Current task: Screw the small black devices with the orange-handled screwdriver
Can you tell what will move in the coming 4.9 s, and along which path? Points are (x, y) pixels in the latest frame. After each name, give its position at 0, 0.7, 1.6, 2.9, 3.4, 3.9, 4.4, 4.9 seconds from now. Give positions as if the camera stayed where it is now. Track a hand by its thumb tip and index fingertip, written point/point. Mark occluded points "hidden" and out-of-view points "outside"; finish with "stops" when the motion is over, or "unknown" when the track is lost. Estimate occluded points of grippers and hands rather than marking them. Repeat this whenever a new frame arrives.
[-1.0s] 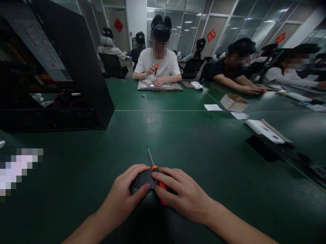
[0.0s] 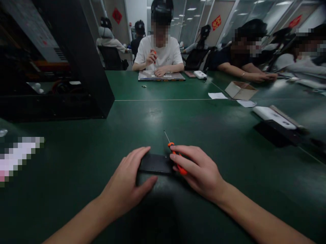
orange-handled screwdriver: (174, 152) (193, 154) (191, 155) (200, 145) (187, 148) (206, 156) (186, 132) (194, 147)
small black device with green circuit board: (155, 165) (158, 170) (156, 168) (165, 181) (163, 183) (162, 181) (162, 181) (159, 178)
flat black device cover: (155, 163) (158, 166) (156, 165) (165, 177) (163, 178) (162, 174) (162, 175) (160, 172)
left hand: (152, 174)/(151, 148) (149, 166)/(151, 148) (150, 168)/(154, 152) (162, 180)/(162, 162) (134, 76)/(140, 90) (161, 179)/(160, 159) (163, 180)/(163, 163) (163, 180)/(163, 164)
right hand: (178, 164)/(169, 157) (200, 161)/(204, 144) (199, 164)/(201, 147) (206, 141)/(209, 126) (192, 152)/(197, 138) (213, 151)/(224, 132) (182, 124)/(181, 114) (187, 151)/(189, 148)

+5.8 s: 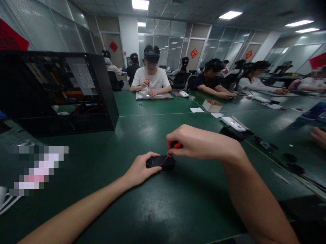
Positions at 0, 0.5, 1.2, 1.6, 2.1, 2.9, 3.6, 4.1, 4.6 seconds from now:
orange-handled screwdriver: (172, 150) (172, 152) (174, 153) (163, 150) (183, 145) (191, 144) (191, 145) (178, 159) (176, 154)
right hand: (172, 151)/(172, 154) (176, 154)/(173, 158) (177, 156)/(174, 161) (160, 152)/(154, 151) (184, 140)/(182, 142) (192, 139)/(189, 139) (193, 139)/(190, 139) (176, 149)/(179, 155) (175, 149)/(181, 151)

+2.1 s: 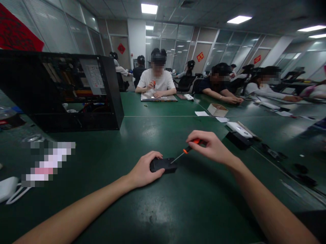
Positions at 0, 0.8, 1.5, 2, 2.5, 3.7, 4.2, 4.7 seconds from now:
orange-handled screwdriver: (188, 148) (195, 148) (196, 149) (181, 162) (180, 157) (177, 158) (182, 154) (184, 152)
right hand: (189, 143)/(187, 145) (197, 142)/(194, 143) (198, 142)/(195, 142) (180, 152)/(183, 158) (178, 152)/(184, 154) (179, 156)/(179, 154) (183, 152)/(181, 149) (185, 150)/(182, 147)

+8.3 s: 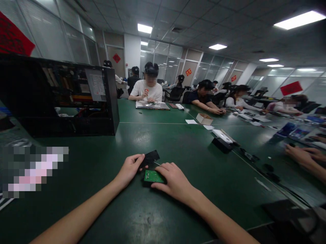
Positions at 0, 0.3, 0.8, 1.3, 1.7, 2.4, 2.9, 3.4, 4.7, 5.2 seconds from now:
orange-handled screwdriver: (157, 164) (157, 164) (157, 164) (157, 164) (157, 164) (157, 164) (157, 164) (157, 164) (164, 186) (147, 148)
small black device with green circuit board: (154, 178) (214, 159) (228, 156) (235, 162) stops
flat black device cover: (150, 159) (155, 162) (158, 170) (155, 171) (238, 152) (242, 157) (242, 157) (239, 156) (239, 161) (239, 161)
small black device: (222, 145) (222, 145) (222, 145) (222, 145) (222, 145) (222, 145) (222, 145) (222, 145) (220, 144) (165, 167)
left hand: (147, 154)/(148, 163) (154, 163)/(154, 166) (159, 175)/(157, 175) (159, 176)/(158, 176) (158, 176)/(161, 178) (159, 177)/(161, 181) (159, 178)/(161, 181) (159, 178)/(161, 182) (157, 183)/(162, 181) (146, 154)/(147, 148)
right hand: (152, 188)/(154, 173) (211, 161)/(214, 156) (219, 155)/(221, 151) (162, 172)/(155, 173) (234, 156)/(233, 153) (238, 159)/(239, 157) (240, 161)/(238, 157) (238, 160)/(235, 157) (220, 146)/(226, 145) (172, 172)/(173, 168)

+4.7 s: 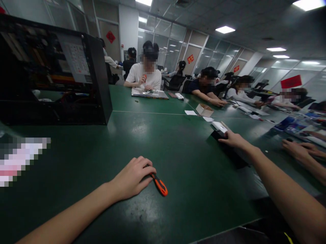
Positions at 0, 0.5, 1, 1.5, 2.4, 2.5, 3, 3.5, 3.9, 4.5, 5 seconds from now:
orange-handled screwdriver: (158, 182) (140, 140) (157, 151) (172, 149) (164, 158) (165, 158) (164, 158) (161, 138) stops
small black device: (220, 136) (160, 162) (150, 166) (149, 166) (147, 167) (148, 167) (148, 166) (145, 164) stops
left hand: (151, 178)/(156, 175) (139, 148)/(141, 140) (151, 163)/(156, 149) (149, 171)/(154, 160) (145, 177)/(151, 158) (145, 177)/(151, 157) (146, 168)/(150, 152) (146, 166)/(150, 156) stops
right hand: (218, 138)/(225, 137) (167, 167)/(169, 162) (157, 152)/(157, 147) (175, 133)/(170, 143) (159, 168)/(159, 163) (159, 167)/(159, 163) (158, 164)/(156, 161) (157, 132)/(155, 127) (154, 139)/(152, 139) stops

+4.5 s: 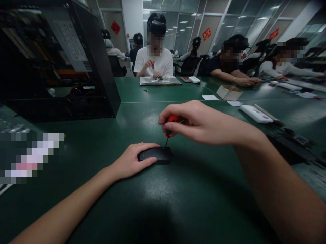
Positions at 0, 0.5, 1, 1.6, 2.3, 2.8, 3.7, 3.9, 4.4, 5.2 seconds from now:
orange-handled screwdriver: (170, 127) (170, 127) (169, 126) (173, 130) (164, 136) (161, 143) (193, 141) (196, 142) (194, 139) (195, 137)
right hand: (166, 127)/(161, 128) (166, 125)/(161, 128) (161, 125)/(161, 122) (168, 133)/(160, 127) (158, 137)/(153, 130) (157, 144)/(157, 146) (203, 142)/(199, 148) (206, 143)/(196, 150) (201, 143)/(192, 144) (199, 143)/(189, 143)

